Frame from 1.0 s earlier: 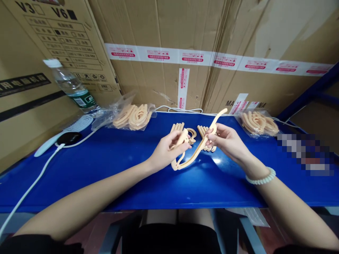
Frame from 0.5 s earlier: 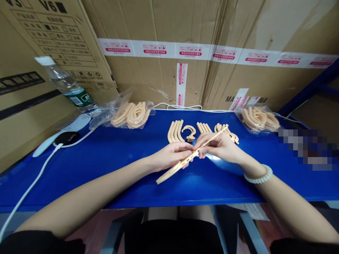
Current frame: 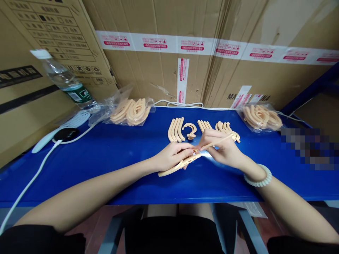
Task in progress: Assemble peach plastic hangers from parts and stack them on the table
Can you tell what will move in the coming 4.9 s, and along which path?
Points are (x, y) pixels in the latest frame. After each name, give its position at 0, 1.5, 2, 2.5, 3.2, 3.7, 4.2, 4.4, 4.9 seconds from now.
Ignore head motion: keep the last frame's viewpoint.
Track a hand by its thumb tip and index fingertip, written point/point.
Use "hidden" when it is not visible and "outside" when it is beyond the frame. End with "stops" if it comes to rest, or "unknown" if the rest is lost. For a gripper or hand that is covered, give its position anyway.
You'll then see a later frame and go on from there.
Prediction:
peach folding hanger: (191, 157) (184, 153) (184, 155) (185, 151) (185, 146) (173, 140) (176, 139) (181, 137) (187, 134)
left hand: (196, 149)/(193, 160) (184, 131)/(192, 134) (188, 147)/(194, 133) (190, 143)/(191, 134) (182, 129)/(181, 140) (176, 134)/(173, 135) (182, 138)/(177, 130) (186, 138)/(185, 130) (185, 138)/(189, 129)
right hand: (201, 145)/(197, 152) (297, 123)/(295, 123) (286, 113)/(280, 107) (192, 169)/(192, 166) (197, 151)/(200, 154) (202, 142)/(197, 144) (199, 142)/(196, 141) (200, 143)/(193, 137) (200, 145)/(190, 133)

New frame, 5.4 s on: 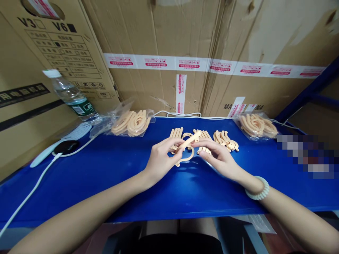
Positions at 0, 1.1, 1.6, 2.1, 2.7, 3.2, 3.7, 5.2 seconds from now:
peach folding hanger: (187, 146) (184, 159) (183, 161) (173, 159) (179, 153) (186, 152) (177, 157) hidden
row of peach hanger arms: (176, 133) (176, 133) (176, 133) (176, 133) (176, 133) (176, 133) (176, 133) (172, 140)
pile of small peach clips: (226, 141) (226, 141) (226, 141) (226, 141) (226, 141) (226, 141) (226, 141) (219, 140)
left hand: (181, 148)/(187, 144) (182, 158)/(187, 154) (189, 158)/(185, 159) (180, 142)/(184, 147) (176, 139)/(175, 137) (180, 147)/(177, 128) (189, 164)/(185, 168) (171, 153)/(174, 149)
right hand: (199, 152)/(191, 145) (193, 158)/(193, 165) (195, 160)/(199, 167) (223, 131)/(218, 132) (215, 144)/(205, 137) (194, 168)/(194, 160) (193, 169)/(199, 169) (222, 153)/(215, 140)

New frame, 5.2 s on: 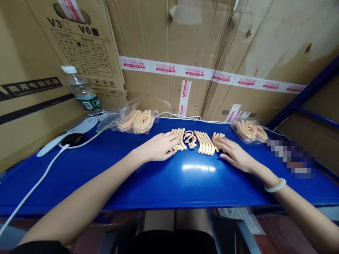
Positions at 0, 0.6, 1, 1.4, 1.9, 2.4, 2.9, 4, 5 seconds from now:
row of peach hanger arms: (178, 138) (180, 138) (175, 136) (175, 128) stops
row of peach hanger arms: (204, 143) (204, 143) (209, 135) (207, 129) (205, 132) (207, 131) stops
pile of small peach clips: (219, 140) (223, 133) (227, 135) stops
left hand: (176, 151)/(178, 147) (182, 159)/(184, 146) (185, 165)/(182, 145) (185, 146)/(182, 133) (173, 140)/(177, 131) (172, 141)/(179, 135) (193, 137)/(195, 138) (169, 140)/(170, 143) (193, 153)/(185, 150)
right hand: (220, 153)/(214, 142) (219, 143)/(215, 131) (203, 157)/(200, 139) (202, 130)/(200, 127) (189, 132)/(194, 134) (206, 120)/(204, 125) (229, 120)/(229, 126) (203, 141)/(197, 143) (196, 149)/(195, 150)

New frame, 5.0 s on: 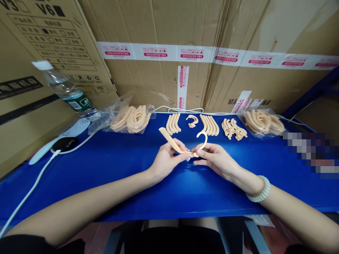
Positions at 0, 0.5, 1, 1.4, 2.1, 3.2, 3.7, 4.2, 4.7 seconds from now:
peach plastic hanger: (200, 141) (190, 151) (188, 152) (186, 148) (183, 143) (186, 148) (190, 151) (190, 145) (192, 136)
peach hanger arm: hidden hidden hidden hidden (204, 125) (202, 138) (203, 142) (213, 140) (210, 141)
left hand: (192, 155)/(183, 151) (192, 158)/(184, 157) (193, 159)/(185, 158) (193, 158)/(185, 150) (192, 154)/(181, 146) (194, 160)/(182, 149) (194, 162)/(183, 151) (190, 153)/(181, 146) (170, 133)/(168, 130)
right hand: (195, 151)/(195, 151) (194, 152)/(196, 154) (191, 153)/(196, 155) (189, 155)/(192, 154) (204, 135)/(201, 134) (195, 155)/(195, 151) (193, 161)/(196, 156) (200, 150)/(203, 147) (217, 143)/(217, 142)

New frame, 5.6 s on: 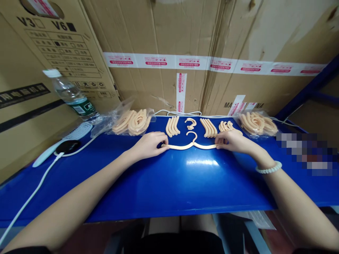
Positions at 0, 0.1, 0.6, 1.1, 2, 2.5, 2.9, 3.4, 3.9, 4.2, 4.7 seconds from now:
peach hanger arm: (168, 127) (168, 127) (168, 127) (168, 127) (168, 127) (168, 127) (168, 127) (168, 127) (169, 126) (166, 127) (175, 134)
peach hanger hook: (191, 121) (191, 121) (191, 121) (191, 121) (191, 121) (191, 121) (191, 121) (191, 121) (191, 123) (193, 123) (210, 126)
left hand: (169, 146)/(166, 147) (168, 146)/(166, 147) (167, 141)/(166, 142) (168, 145)/(168, 143) (168, 142)/(168, 142) (161, 136)/(172, 134) (162, 136)/(172, 133) (163, 136)/(173, 134) (166, 137)/(171, 137) (167, 137)/(169, 138) (175, 134)/(179, 133)
right hand: (217, 146)/(217, 146) (217, 147)/(217, 146) (219, 146)/(220, 146) (221, 147)/(222, 147) (220, 147)/(222, 147) (220, 148)/(222, 146) (220, 148)/(221, 146) (215, 132)/(217, 132) (193, 129)/(191, 126) (195, 123)/(193, 123) (210, 120)/(209, 122)

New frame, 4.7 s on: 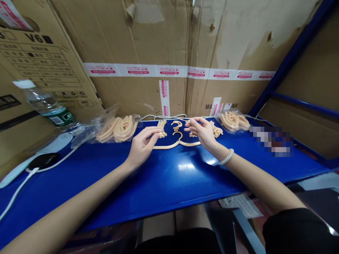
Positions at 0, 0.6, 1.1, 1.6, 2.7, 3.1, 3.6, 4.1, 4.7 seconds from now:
peach hanger arm: (156, 132) (159, 136) (153, 148) (153, 151) (155, 139) (155, 140) (153, 139) (154, 138) (156, 141)
peach hanger hook: (190, 124) (185, 122) (178, 134) (176, 138) (173, 135) (172, 135) (171, 136) (162, 139) (163, 145)
peach hanger arm: hidden hidden (181, 125) (181, 125) (181, 125) (181, 124) (168, 121) (172, 124) (171, 128)
left hand: (159, 134)/(164, 133) (171, 148)/(161, 134) (173, 150)/(163, 155) (174, 153)/(164, 159) (172, 150)/(163, 144) (172, 150)/(163, 144) (173, 150)/(163, 144) (174, 150)/(163, 145) (175, 156)/(165, 149)
right hand: (189, 119)/(190, 121) (184, 131)/(190, 130) (175, 145)/(176, 147) (173, 149)/(176, 150) (190, 132)/(187, 132) (189, 133)/(187, 135) (194, 123)/(194, 120) (180, 142)/(183, 127) (174, 155)/(174, 150)

